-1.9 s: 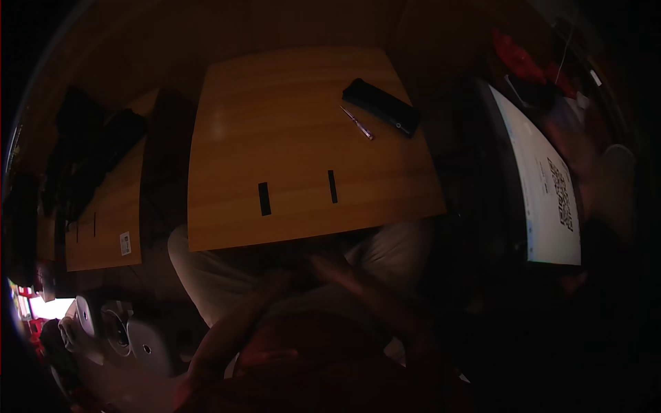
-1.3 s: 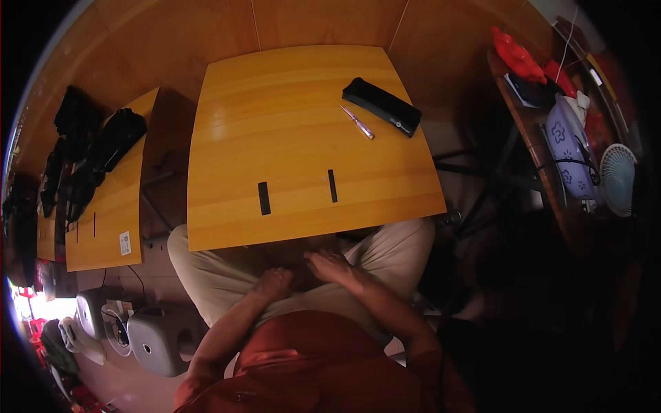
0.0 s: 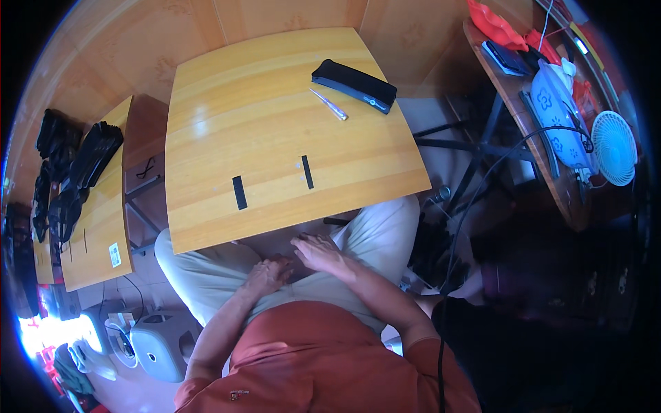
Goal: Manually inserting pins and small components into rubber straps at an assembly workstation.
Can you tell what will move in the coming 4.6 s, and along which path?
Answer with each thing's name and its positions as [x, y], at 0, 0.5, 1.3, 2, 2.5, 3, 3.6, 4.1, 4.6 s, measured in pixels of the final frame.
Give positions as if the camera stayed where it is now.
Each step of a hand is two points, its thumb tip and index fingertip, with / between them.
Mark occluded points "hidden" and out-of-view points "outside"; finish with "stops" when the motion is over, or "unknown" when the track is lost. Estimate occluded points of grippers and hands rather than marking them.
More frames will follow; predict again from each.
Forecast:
narrow bundle of black straps: hidden hidden hidden [394, 226] [394, 226] [394, 226] [394, 226] [401, 211] [405, 206]
left hand: [290, 272]/[289, 260] [290, 273]/[289, 263] [290, 275]/[289, 265] [285, 275]/[285, 265] [282, 275]/[284, 266] [276, 279]/[277, 268] [279, 281]/[278, 273] [284, 282]/[279, 275] [298, 275]/[297, 268]
right hand: [298, 250]/[297, 243] [301, 248]/[299, 238] [310, 242]/[310, 230] [408, 247]/[413, 241] [384, 261]/[386, 257] [361, 256]/[364, 249] [356, 255]/[359, 249] [362, 226]/[361, 220] [399, 269]/[400, 262]

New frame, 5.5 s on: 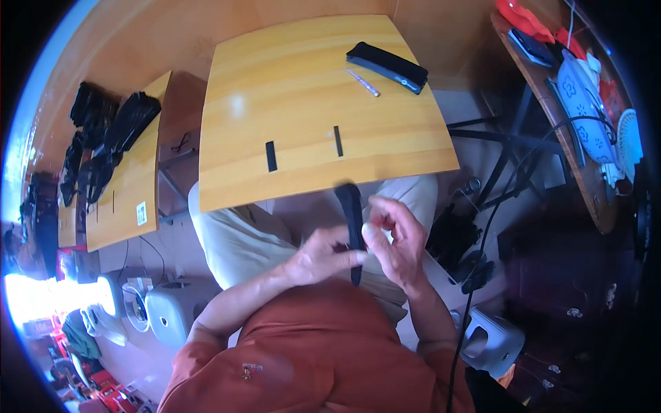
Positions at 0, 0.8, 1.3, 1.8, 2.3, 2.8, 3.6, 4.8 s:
wide stack of black straps: [387, 67] [387, 67] [384, 65] [398, 79] [392, 62] [378, 35] [372, 38] [365, 26]
narrow bundle of black straps: [354, 229] [242, 169] [231, 152] [225, 147] [234, 131] [248, 134] [247, 135] [251, 145]
left hand: [364, 259]/[365, 246] [293, 189]/[299, 182] [282, 186]/[287, 178] [275, 185]/[277, 175] [277, 177]/[277, 168] [284, 186]/[282, 178] [285, 186]/[282, 180] [283, 196]/[276, 186]
right hand: [363, 229]/[367, 207] [333, 195]/[336, 187] [401, 84]/[414, 60] [409, 104]/[424, 86] [395, 83]/[409, 70] [377, 51]/[396, 42] [379, 56]/[389, 45] [396, 36]/[391, 26]

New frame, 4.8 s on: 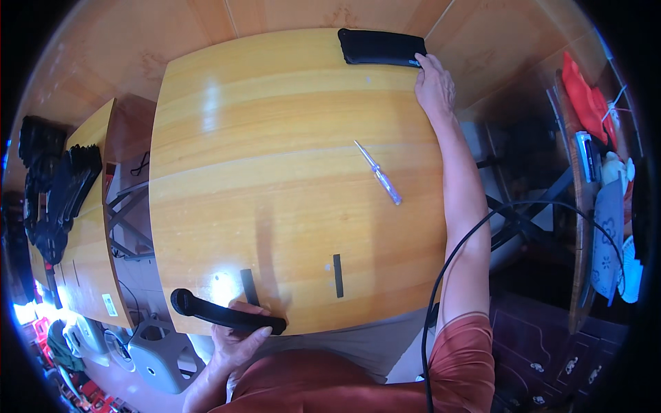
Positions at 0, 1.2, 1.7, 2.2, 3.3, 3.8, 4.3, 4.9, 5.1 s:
small clear-handled screwdriver: [380, 173] [398, 175] [421, 277] [337, 323] [279, 337] [283, 345] [287, 352] hidden hidden
narrow bundle of black straps: [227, 316] [228, 289] [231, 290] [221, 288] [208, 310] [213, 329] [210, 326] [205, 327] [205, 330]
left hand: [270, 330]/[260, 312] [263, 308]/[257, 291] [267, 311]/[263, 292] [255, 306]/[258, 289] [246, 332]/[247, 310] [251, 344]/[250, 315] [255, 345]/[255, 323] [256, 342]/[249, 320] [255, 346]/[250, 324]
right hand: [423, 71]/[419, 55] [396, 185]/[398, 168] [414, 285]/[419, 265] [341, 326]/[344, 303] [267, 337]/[271, 321] [272, 343]/[273, 343] [270, 347]/[273, 334] [284, 348]/[273, 334] [284, 348]/[270, 337]

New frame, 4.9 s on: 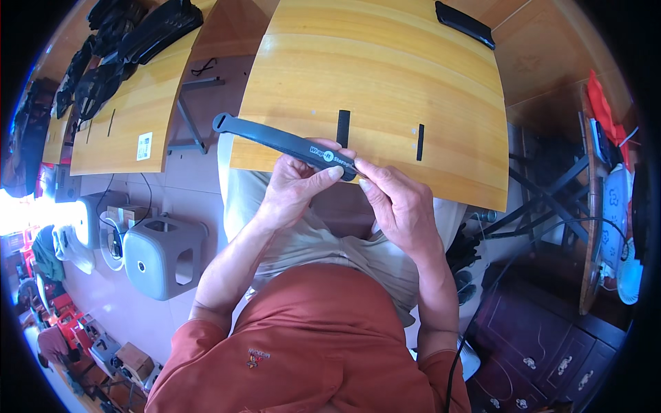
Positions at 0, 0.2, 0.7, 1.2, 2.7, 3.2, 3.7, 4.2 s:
small clear-handled screwdriver: hidden hidden hidden hidden hidden [396, 163] [369, 185] [369, 185]
narrow bundle of black straps: [286, 144] [284, 147] [284, 145] [284, 147] [271, 200] [270, 177] [279, 167] [282, 168]
left hand: [337, 170]/[339, 145] [336, 174]/[339, 149] [337, 171]/[338, 149] [344, 171]/[343, 153] [334, 167]/[322, 148] [342, 177]/[330, 152] [344, 181]/[338, 156] [345, 183]/[339, 159]
right hand: [365, 183]/[361, 162] [364, 184]/[358, 163] [370, 190]/[362, 168] [381, 192]/[365, 171] [364, 193]/[355, 166] [393, 172]/[398, 155] [375, 192]/[378, 177] [377, 192]/[380, 180]

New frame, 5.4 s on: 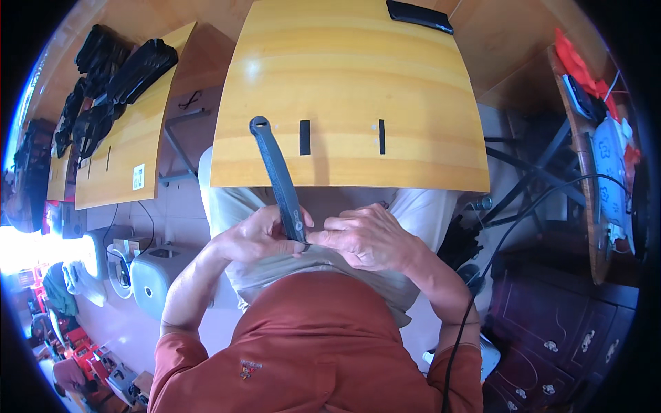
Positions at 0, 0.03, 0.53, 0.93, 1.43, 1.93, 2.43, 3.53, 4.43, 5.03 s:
small clear-handled screwdriver: hidden hidden hidden hidden hidden hidden [322, 28] hidden [280, 131] [286, 183]
narrow bundle of black straps: [280, 181] [278, 179] [270, 184] [283, 197] [275, 191] [218, 200] [216, 185] [219, 183] [209, 162] [225, 152]
single black strap: hidden hidden hidden [300, 227] [346, 114] [304, 34] [289, 28] [252, 52] [246, 62] [246, 62]
left hand: [303, 244]/[310, 222] [302, 244]/[309, 222] [302, 242]/[304, 222] [291, 270]/[300, 254] [247, 251]/[254, 250] [227, 256]/[234, 246] [228, 218]/[242, 222] [232, 212]/[251, 202] [236, 175]/[246, 165] [264, 176]/[271, 158]
right hand: [338, 239]/[311, 233] [337, 240]/[310, 234] [309, 241]/[307, 235] [316, 212]/[318, 208] [390, 66]/[386, 74] [325, 28]/[331, 27] [309, 15]/[314, 17] [252, 86]/[254, 86] [278, 136]/[280, 126] [293, 188]/[290, 177]

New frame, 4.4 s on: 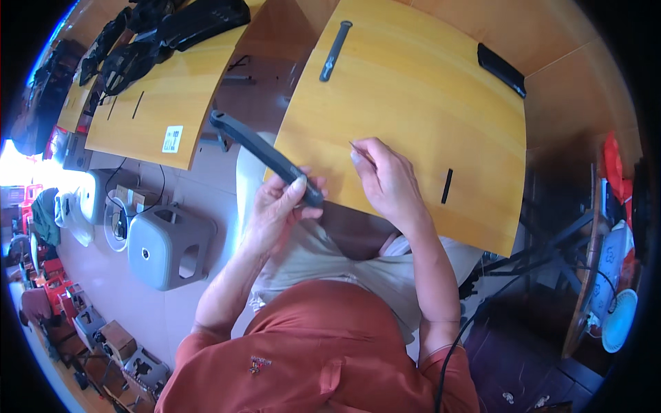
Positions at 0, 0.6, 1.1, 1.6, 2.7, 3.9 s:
small clear-handled screwdriver: [357, 151] [355, 210] [366, 215] [365, 219] hidden hidden
narrow bundle of black straps: [268, 156] [298, 156] [303, 165] [307, 169] [287, 205] [296, 205]
left hand: [297, 181]/[307, 171] [335, 197]/[342, 177] [343, 206]/[349, 183] [344, 208]/[349, 188] [348, 215]/[343, 203] [344, 249]/[339, 234]
right hand: [356, 157]/[357, 145] [360, 218]/[360, 206] [371, 223]/[370, 211] [370, 225]/[370, 216] [363, 228]/[358, 200] [368, 250]/[349, 240]

